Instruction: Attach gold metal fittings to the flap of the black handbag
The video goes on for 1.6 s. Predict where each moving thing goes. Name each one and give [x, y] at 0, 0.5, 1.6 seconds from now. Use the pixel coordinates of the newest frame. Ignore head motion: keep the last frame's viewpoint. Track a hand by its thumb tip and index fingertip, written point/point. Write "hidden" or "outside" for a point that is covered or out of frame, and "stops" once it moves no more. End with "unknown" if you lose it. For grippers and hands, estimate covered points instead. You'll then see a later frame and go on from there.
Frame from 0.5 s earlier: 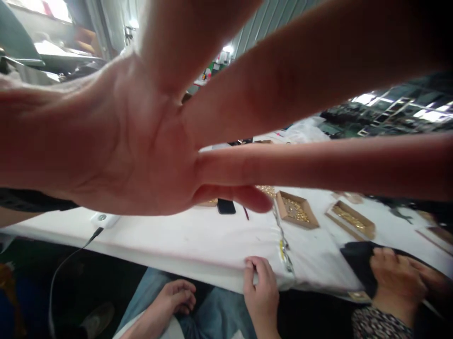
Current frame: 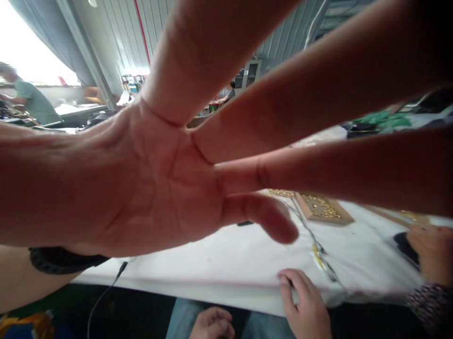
left hand: [227, 322]/[230, 320] [229, 321]/[231, 318] [228, 309]/[232, 315]

